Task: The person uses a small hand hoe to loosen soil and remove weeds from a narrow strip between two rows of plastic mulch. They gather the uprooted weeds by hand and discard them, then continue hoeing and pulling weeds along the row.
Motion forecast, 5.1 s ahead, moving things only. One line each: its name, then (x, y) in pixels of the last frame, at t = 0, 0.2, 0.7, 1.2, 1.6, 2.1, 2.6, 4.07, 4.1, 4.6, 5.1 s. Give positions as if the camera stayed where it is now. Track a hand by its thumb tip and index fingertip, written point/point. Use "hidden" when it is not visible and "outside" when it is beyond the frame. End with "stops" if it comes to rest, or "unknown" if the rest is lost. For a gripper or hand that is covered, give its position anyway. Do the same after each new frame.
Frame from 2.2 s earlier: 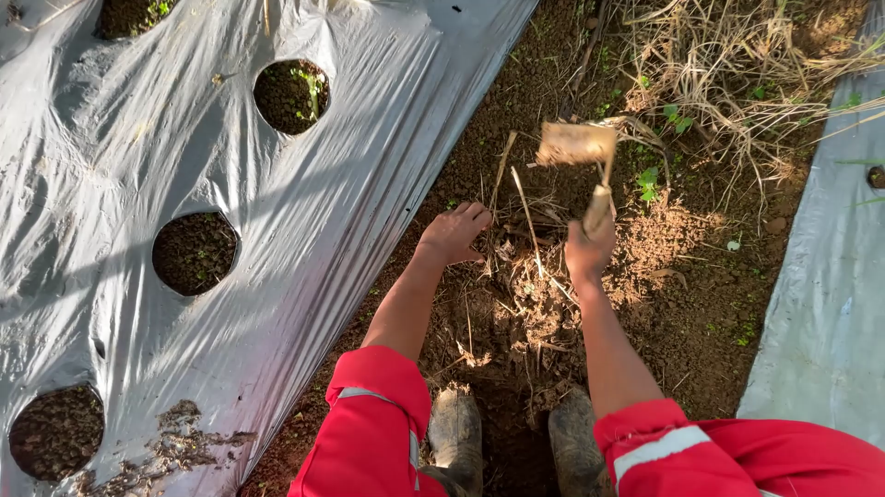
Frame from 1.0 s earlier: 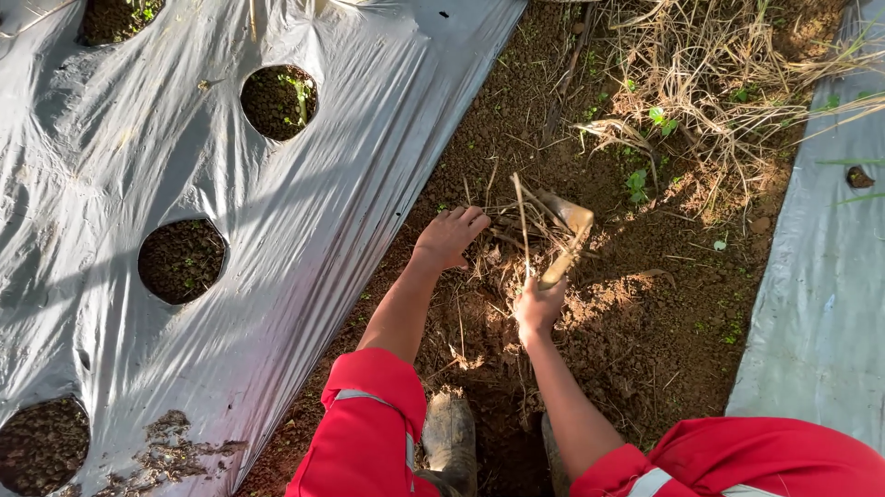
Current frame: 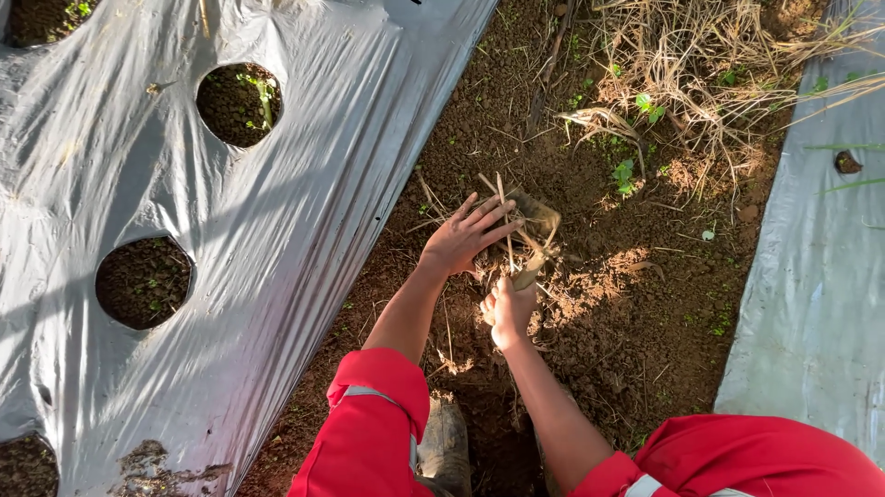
small hand hoe with wooden handle: (536, 246) (524, 253) (490, 234) (334, 240) (281, 342) (245, 447) outside outside outside outside outside
bunch of dry weed stalks: (507, 235) (502, 236) (453, 211) (293, 241) (248, 342) (215, 460) outside outside outside outside outside
left hand: (472, 277)/(520, 225) (467, 269)/(515, 216) (445, 260)/(467, 199) (289, 253)/(280, 204) (254, 347)/(222, 324) (216, 456)/(190, 443) outside outside outside outside outside
right hand: (499, 281)/(506, 277) (483, 295)/(490, 289) (464, 284)/(470, 277) (349, 308)/(351, 288) (323, 404)/(311, 387) outside/(298, 474) outside outside outside outside outside

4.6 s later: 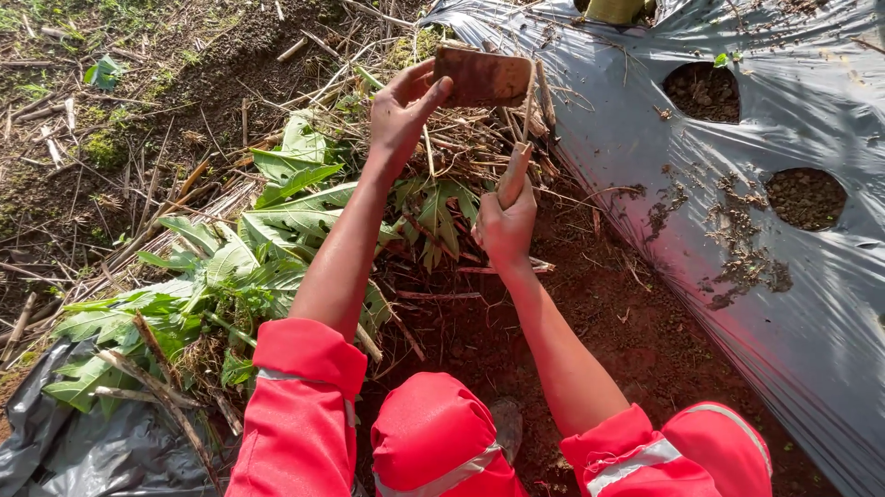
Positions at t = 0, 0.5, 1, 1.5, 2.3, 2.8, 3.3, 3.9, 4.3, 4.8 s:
small hand hoe with wooden handle: (512, 124) (533, 128) (760, 173) outside outside outside outside outside outside outside
left hand: (443, 86)/(434, 64) (467, 96)/(459, 95) (530, 96)/(502, 62) (725, 182)/(713, 167) outside outside outside outside outside outside
right hand: (487, 193)/(511, 146) (513, 199)/(520, 195) (698, 244)/(716, 245) outside outside outside outside outside outside outside

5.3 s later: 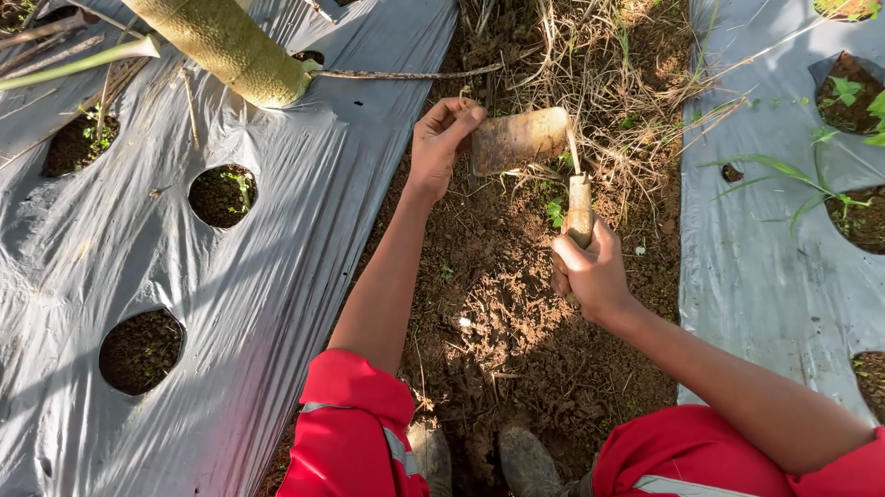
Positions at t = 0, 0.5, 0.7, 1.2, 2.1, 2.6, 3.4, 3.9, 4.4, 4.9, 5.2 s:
small hand hoe with wooden handle: (561, 171) (554, 168) (553, 168) (583, 158) (576, 156) (570, 157) (574, 155) (565, 163) (572, 162) (545, 166) (548, 169)
left hand: (477, 106)/(479, 107) (475, 113)/(474, 114) (472, 113)/(472, 114) (504, 147)/(495, 134) (530, 145)/(520, 148) (547, 162)/(533, 161) (535, 164)/(523, 167) (511, 140)/(505, 142) (533, 171)/(524, 166) (542, 145)/(526, 163) (545, 149)/(524, 168)
right hand: (558, 236)/(555, 232) (549, 232)/(551, 231) (546, 231)/(549, 229) (566, 220)/(574, 219) (554, 219)/(569, 219) (550, 217)/(566, 217) (553, 214)/(566, 212) (546, 222)/(564, 223) (553, 218)/(567, 214) (532, 227)/(545, 221) (534, 228)/(547, 221)

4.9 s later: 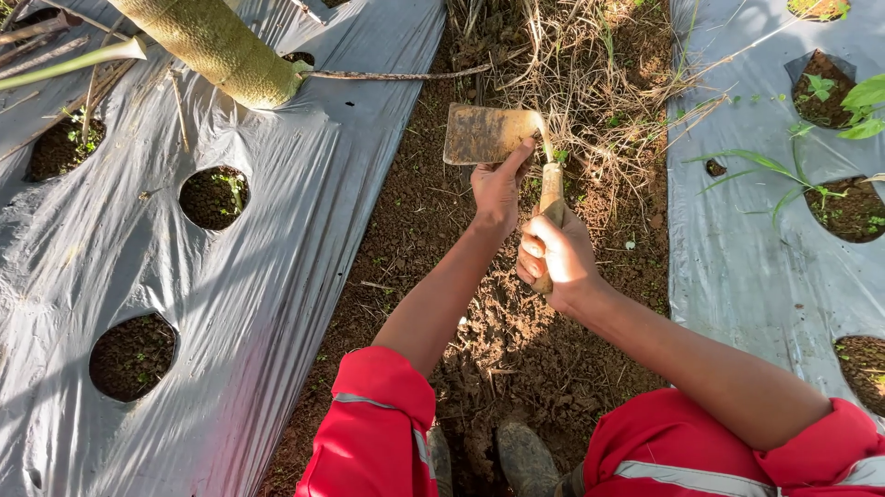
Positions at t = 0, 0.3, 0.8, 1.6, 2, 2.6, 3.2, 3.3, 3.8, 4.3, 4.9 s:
small hand hoe with wooden handle: (535, 164) (537, 167) (585, 158) (632, 211) (665, 255) (643, 250) (642, 261) (643, 262) (644, 263) (648, 267) (636, 249)
left hand: (531, 144)/(516, 162) (535, 149)/(514, 167) (525, 193)/(515, 196) (490, 277)/(484, 270) (477, 253)/(475, 253) (457, 235)/(445, 245) (436, 283)/(428, 294) (450, 255)/(439, 265) (459, 252)/(453, 259) (537, 171)/(529, 165) (543, 207)/(534, 206)
right hand: (524, 224)/(537, 218) (525, 225)/(538, 218) (561, 213)/(576, 214) (625, 246)/(632, 242) (661, 280)/(660, 279) (651, 285)/(653, 286) (651, 292)/(649, 296) (649, 294)/(648, 297) (651, 294)/(649, 293) (652, 297)/(652, 298) (640, 260)/(653, 273)

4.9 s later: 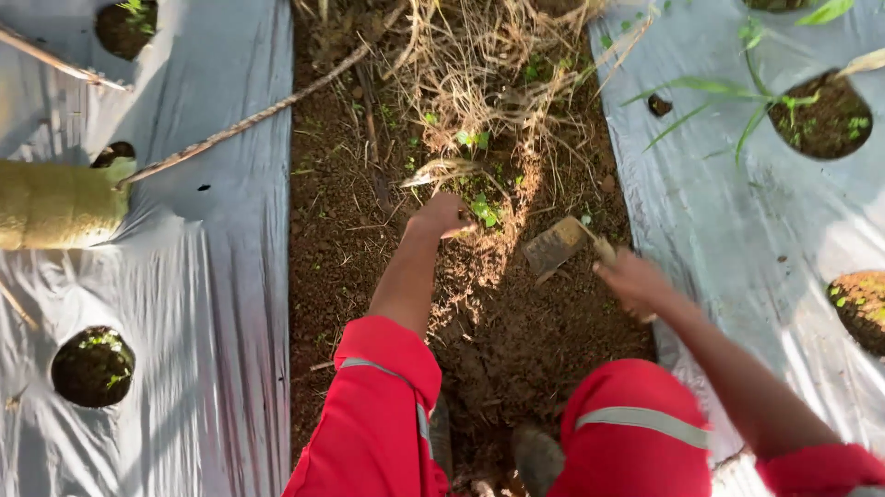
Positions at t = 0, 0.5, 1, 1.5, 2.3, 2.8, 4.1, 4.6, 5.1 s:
small hand hoe with wooden handle: (584, 246) (560, 236) (540, 243) (513, 265) (467, 201) (490, 267) (532, 176) (502, 213) (458, 122)
small green leafy weed: (484, 211) (477, 222) (469, 234) (461, 246) (435, 267) (421, 278) hidden hidden hidden
left hand: (471, 224)/(462, 224) (491, 224)/(476, 229) (458, 231)/(455, 239) (460, 235)/(458, 236) (435, 238)/(426, 234) (424, 263)/(419, 258) (429, 177)/(421, 168) (459, 215)/(453, 207) (456, 222)/(457, 201)
right hand: (589, 263)/(609, 265) (577, 249)/(600, 252) (527, 261)/(531, 266) (505, 286)/(503, 288) (468, 224)/(467, 232) (483, 297)/(481, 301) (519, 204)/(520, 210) (488, 235)/(487, 241) (464, 157)/(479, 157)

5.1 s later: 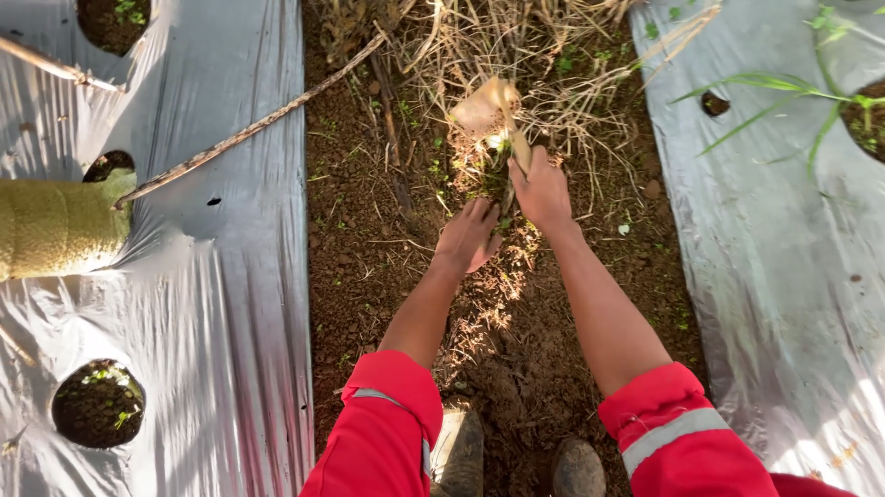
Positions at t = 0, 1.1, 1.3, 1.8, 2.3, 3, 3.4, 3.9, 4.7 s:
small hand hoe with wooden handle: (502, 124) (476, 154) (484, 195) (472, 160) (479, 236) (453, 209) (530, 231) (511, 195) (541, 138)
left hand: (495, 233)/(495, 208) (504, 252)/(492, 235) (472, 222)/(463, 229) (457, 223)/(455, 207) (422, 220)/(408, 226) (439, 242)/(430, 248) (463, 230)/(456, 226) (497, 249)/(469, 247) (478, 243)/(466, 241)
right hand: (509, 163)/(524, 163) (506, 190)/(511, 182) (516, 239)/(522, 231) (499, 200)/(508, 184) (531, 258)/(529, 248) (494, 235)/(493, 219) (566, 261)/(575, 256) (539, 242)/(545, 230) (549, 192)/(556, 185)

